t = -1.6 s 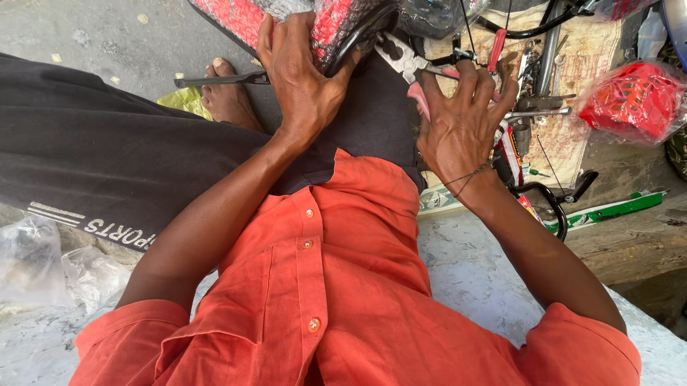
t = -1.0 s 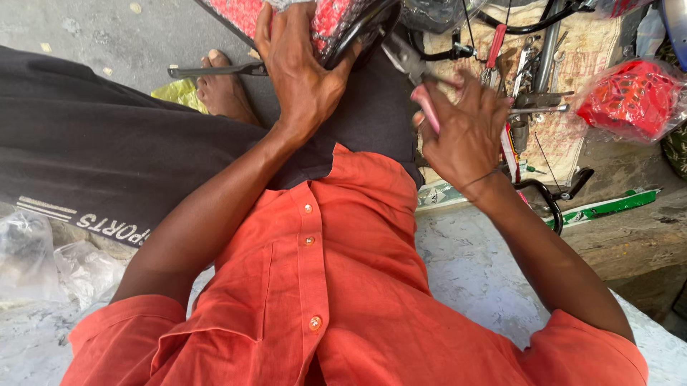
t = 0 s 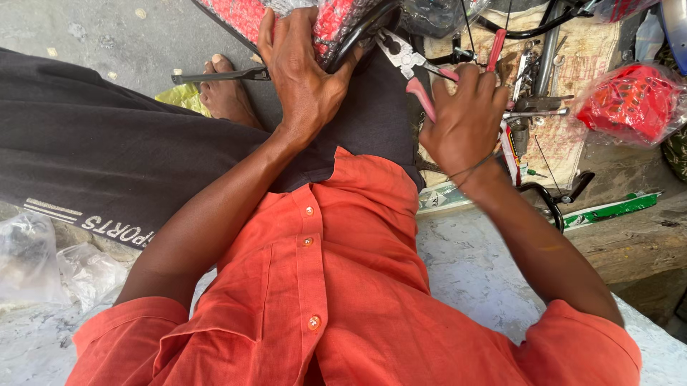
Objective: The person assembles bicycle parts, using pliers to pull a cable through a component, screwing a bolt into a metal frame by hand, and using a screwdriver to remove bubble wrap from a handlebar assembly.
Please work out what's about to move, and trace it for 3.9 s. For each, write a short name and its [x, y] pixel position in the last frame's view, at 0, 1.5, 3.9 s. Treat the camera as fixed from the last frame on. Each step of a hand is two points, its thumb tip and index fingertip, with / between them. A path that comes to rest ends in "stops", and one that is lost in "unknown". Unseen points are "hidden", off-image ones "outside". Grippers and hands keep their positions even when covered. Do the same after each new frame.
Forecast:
red bubble-wrapped carrier seat with black frame: [306, 20] [294, 29] hidden
left hand: [361, 48]/[322, 12] [357, 45]/[315, 4] [8, 236]/outside
right hand: [431, 115]/[425, 96] [400, 111]/[404, 87] [378, 135]/[384, 122]

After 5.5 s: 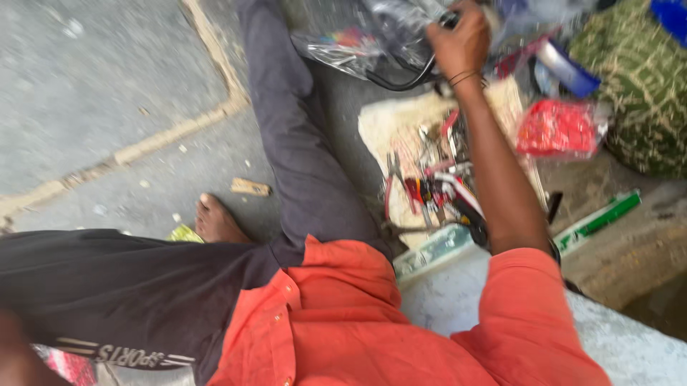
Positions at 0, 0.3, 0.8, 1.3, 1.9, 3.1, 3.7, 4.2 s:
plastic-wrapped colorful backrest with black U-shaped frame: [397, 38] [406, 12] outside [201, 141] [198, 154] [215, 162] stops
right hand: [430, 27]/[446, 15] outside [338, 75]/[342, 86] [242, 191]/[240, 179] [253, 178]/[253, 180] [255, 182]/[258, 180] [255, 184]/[257, 187] [251, 182]/[255, 186]

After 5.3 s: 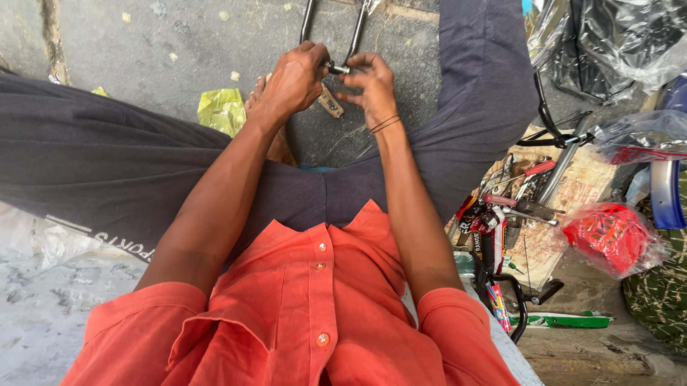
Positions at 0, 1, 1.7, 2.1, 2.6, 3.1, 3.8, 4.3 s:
plastic-wrapped colorful backrest with black U-shaped frame: [335, 13] [338, 2] [338, 10] [338, 11] [345, 13] outside outside outside
silver bolt: [338, 69] [335, 67] [333, 68] [334, 66] [339, 72] [339, 61] [339, 43] [375, 61]
small silver nut: [347, 70] [345, 71] [343, 71] [345, 70] [349, 75] [347, 71] [344, 64] [382, 67]
left hand: [324, 67]/[322, 62] [323, 67]/[322, 61] [324, 66]/[322, 63] [324, 67]/[323, 63] [329, 71]/[328, 68] [326, 70]/[318, 60] [333, 33]/[347, 36] [376, 53]/[385, 51]
right hand: [348, 72]/[344, 62] [350, 64]/[346, 70] [349, 67]/[346, 62] [348, 68]/[344, 59] [350, 76]/[346, 65] [370, 64]/[368, 71] [347, 72]/[349, 53] [382, 64]/[385, 52]

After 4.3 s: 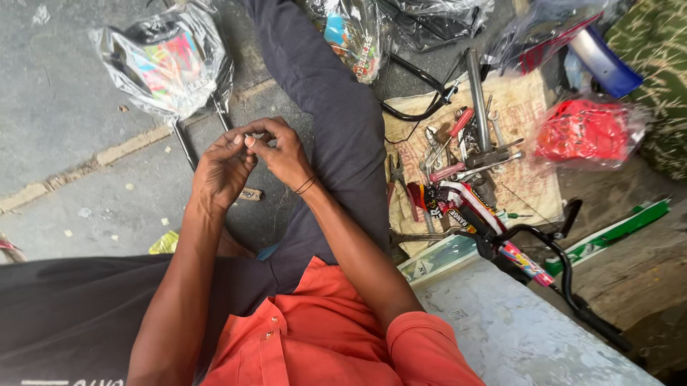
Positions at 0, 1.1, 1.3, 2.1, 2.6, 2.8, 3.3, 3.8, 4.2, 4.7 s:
silver bolt: [245, 139] hidden hidden [271, 174] stops
bubble-wrapped bicycle saddle with black post: hidden hidden hidden outside outside outside [400, 80] [277, 365] [247, 370] [240, 373]
left hand: [238, 136]/[245, 129] [212, 92]/[204, 73] unknown
right hand: [244, 140]/[241, 131] [246, 129]/[251, 123] [239, 129]/[243, 118] outside outside outside [567, 82]/[569, 63] [389, 247]/[392, 214] [326, 271]/[332, 229] [329, 275]/[324, 271]

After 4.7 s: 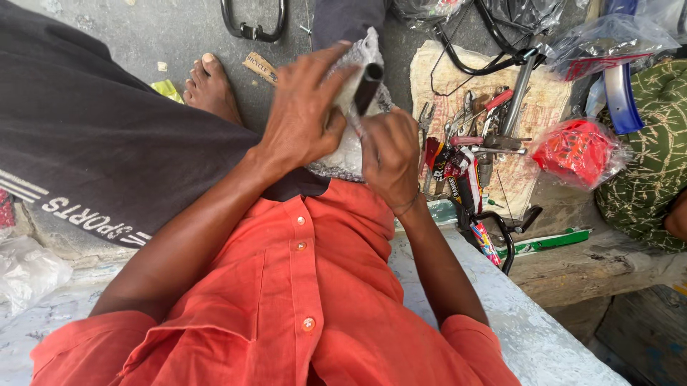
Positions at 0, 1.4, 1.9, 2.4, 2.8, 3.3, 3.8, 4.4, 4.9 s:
bubble-wrapped bicycle saddle with black post: [349, 113] [353, 124] [362, 125] [376, 130] [376, 133] [374, 130] [349, 120] [346, 114] [342, 115]
red-handled screwdriver: [498, 101] [498, 101] [498, 101] [498, 101] [498, 101] [509, 99] [513, 108] [383, 124] [375, 170]
left hand: [331, 107]/[337, 64] [338, 120]/[353, 106] [339, 124]/[359, 107] [380, 142]/[379, 114] [377, 143]/[375, 118] [365, 138]/[359, 114] [353, 133]/[329, 106] [349, 127]/[333, 104] [346, 136]/[337, 96]
right hand: [363, 132]/[363, 124] [369, 150]/[370, 133] [377, 143]/[379, 127] [387, 146]/[392, 124] [415, 139]/[425, 126] [489, 131]/[492, 108] [544, 91]/[550, 85] [377, 139]/[373, 115] [369, 178]/[373, 155]

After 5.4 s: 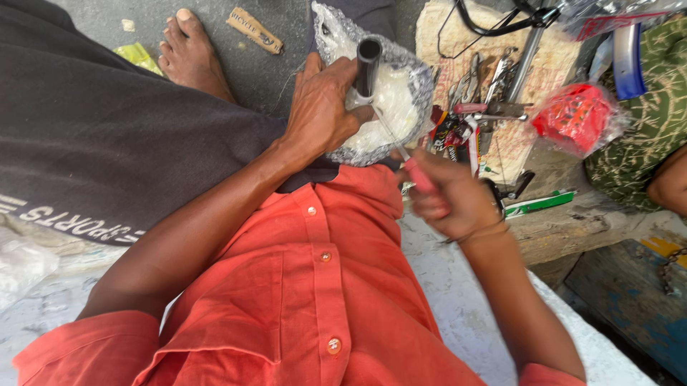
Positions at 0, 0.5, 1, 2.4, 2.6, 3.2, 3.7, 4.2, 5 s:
bubble-wrapped bicycle saddle with black post: [374, 94] [380, 92] [375, 109] [365, 102] [366, 98] [360, 102] [360, 98] [357, 103] [357, 103]
red-handled screwdriver: [413, 168] [424, 155] [414, 158] [407, 176] [396, 169] [410, 178] [392, 162] [406, 170] [405, 169]
left hand: [376, 112]/[370, 79] [382, 110]/[368, 86] [370, 129]/[362, 103] [374, 128]/[355, 94] [375, 130]/[356, 99] [371, 125]/[350, 118] [369, 120]/[350, 111] [368, 124]/[346, 113] [368, 124]/[345, 120]
right hand: [412, 159]/[404, 147] [413, 162]/[423, 149] [404, 141]/[399, 140] [405, 182]/[408, 171] [398, 184]/[399, 165] [406, 169]/[405, 168] [395, 177]/[395, 156] [397, 181]/[404, 164] [394, 180]/[399, 166]

